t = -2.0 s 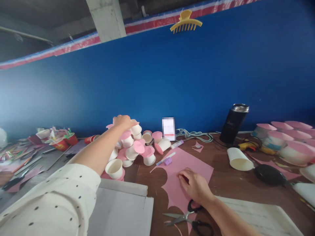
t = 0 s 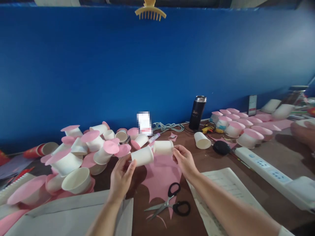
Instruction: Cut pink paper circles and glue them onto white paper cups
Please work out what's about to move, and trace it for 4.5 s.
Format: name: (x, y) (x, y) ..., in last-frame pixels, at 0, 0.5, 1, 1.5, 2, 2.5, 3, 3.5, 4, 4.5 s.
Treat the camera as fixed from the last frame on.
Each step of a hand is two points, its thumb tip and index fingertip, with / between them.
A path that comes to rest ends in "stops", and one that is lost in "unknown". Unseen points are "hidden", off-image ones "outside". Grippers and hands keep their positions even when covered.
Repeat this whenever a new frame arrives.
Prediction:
white paper cup: (142, 157) (149, 160) (147, 166) (139, 168) (138, 169) (138, 168) (141, 171) (141, 170) (139, 169) (130, 164)
white paper cup: (163, 147) (182, 134) stops
black-handled scissors: (168, 203) (168, 203) (168, 203) (168, 205) (166, 204) (176, 157) (179, 154) (181, 151) (183, 148) (183, 148)
white marker pen: (147, 152) (147, 152) (147, 152) (147, 152) (147, 152) (147, 152) (147, 152) (150, 153) (152, 154) (165, 157)
pink paper sheet: (162, 176) (162, 176) (162, 176) (162, 176) (162, 176) (162, 176) (162, 176) (162, 176) (162, 176) (163, 186)
left hand: (134, 161)/(134, 155) (142, 165)/(139, 156) (144, 167)/(139, 158) (137, 164)/(131, 157) (138, 164)/(133, 159) (137, 164)/(133, 158) (143, 168)/(138, 158) (143, 168)/(139, 157) (140, 166)/(135, 156) (131, 163)/(123, 153)
right hand: (172, 148)/(173, 151) (183, 141)/(185, 143) (171, 150)/(170, 150) (173, 198)/(169, 189) (178, 200)/(170, 193) (178, 159)/(175, 154) (169, 148)/(168, 147) (146, 153)/(146, 149) (161, 156)/(161, 154) (173, 161)/(174, 158)

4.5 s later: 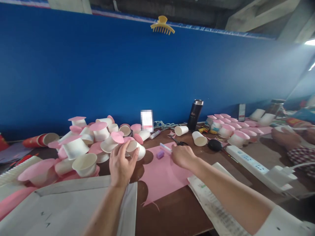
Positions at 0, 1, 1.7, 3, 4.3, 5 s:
white paper cup: (137, 151) (148, 154) (145, 154) (149, 157) stops
white marker pen: (166, 149) (160, 146) (162, 143) (169, 143) (164, 148) (166, 149)
left hand: (138, 150)/(131, 141) (148, 156)/(143, 145) (146, 153)/(140, 144) (149, 156)/(144, 145) (140, 162)/(142, 154) (139, 152)/(139, 145)
right hand: (173, 153)/(174, 151) (164, 151)/(164, 153) (163, 149)/(163, 149) (167, 148)/(166, 153) (161, 155)/(160, 152) (162, 156)/(161, 152)

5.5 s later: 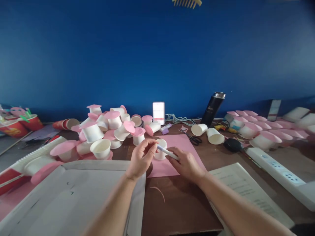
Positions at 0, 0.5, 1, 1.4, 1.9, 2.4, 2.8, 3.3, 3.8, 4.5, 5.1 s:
white marker pen: (167, 152) (180, 146) (181, 146) (194, 134) (181, 146) (168, 161) (166, 162) (167, 164) (177, 156) (177, 144) (170, 136)
small pen cap: (160, 147) (166, 151) (170, 156) (144, 144) hidden hidden hidden hidden hidden hidden hidden
left hand: (157, 146)/(159, 143) (167, 153)/(168, 152) (171, 159)/(167, 167) (146, 144)/(142, 152) (154, 151)/(166, 143) (152, 150)/(165, 145) stops
right hand: (170, 156)/(166, 152) (182, 144)/(176, 145) (177, 144)/(173, 153) (190, 132)/(186, 138) (174, 148)/(171, 153) (163, 162)/(158, 159) (162, 163)/(157, 157) (163, 164)/(159, 161) (173, 158)/(170, 158) (173, 147)/(175, 154) (168, 141)/(171, 145)

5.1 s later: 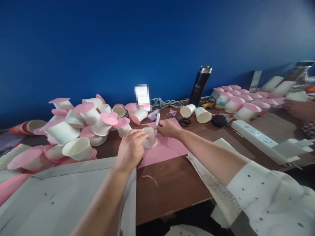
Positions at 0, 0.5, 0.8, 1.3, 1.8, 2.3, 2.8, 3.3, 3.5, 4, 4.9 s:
white marker pen: (157, 123) (149, 118) (147, 118) (149, 118) (161, 117) (147, 117) (145, 120) (138, 123) (134, 124) (142, 123) (157, 120)
right hand: (156, 128)/(160, 132) (145, 127)/(151, 129) (140, 128)/(148, 130) (143, 124)/(149, 128) (154, 119)/(157, 121) (146, 128)/(149, 127) (144, 129)/(145, 126) (140, 135)/(141, 134) (137, 136)/(140, 135) (137, 131)/(137, 129) (152, 129)/(155, 128)

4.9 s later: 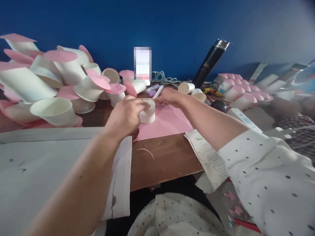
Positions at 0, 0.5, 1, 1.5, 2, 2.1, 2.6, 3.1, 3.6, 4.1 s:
white paper cup: (148, 111) (148, 111) (148, 111) (149, 108) (147, 112) (148, 111) (151, 103) (183, 84) (178, 87) (174, 90)
white marker pen: (158, 92) (164, 120) (154, 132) (142, 133) (187, 110) (183, 101) (164, 101) (196, 86) (191, 91) (188, 91)
left hand: (140, 111)/(152, 107) (139, 110)/(152, 106) (138, 111)/(151, 106) (138, 111)/(151, 106) (136, 115)/(151, 106) (135, 114)/(151, 106) (126, 109)/(143, 87) (125, 109)/(131, 101) (125, 106)/(131, 99) (126, 109)/(133, 104)
right hand: (152, 103)/(155, 102) (162, 121)/(159, 118) (152, 132)/(148, 128) (143, 128)/(141, 126) (174, 110)/(168, 105) (169, 105)/(168, 94) (153, 109)/(159, 94) (178, 91)/(195, 74) (176, 94)/(190, 77) (173, 97)/(184, 79)

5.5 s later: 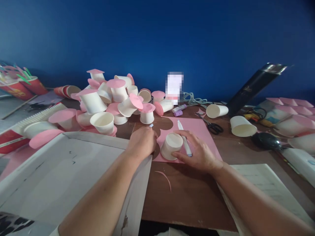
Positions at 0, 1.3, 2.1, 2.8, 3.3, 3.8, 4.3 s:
white marker pen: (185, 139) (184, 139) (207, 133) (201, 167) (193, 168) (196, 169) (199, 157)
left hand: (153, 138)/(157, 141) (167, 137)/(183, 133) (173, 142)/(179, 147) (174, 144)/(183, 146) (174, 143)/(182, 146) stops
right hand: (174, 153)/(174, 133) (176, 152)/(176, 136) (195, 152)/(192, 127) (199, 182)/(182, 172) (188, 175)/(172, 168) (189, 175)/(175, 171) (197, 165)/(185, 158)

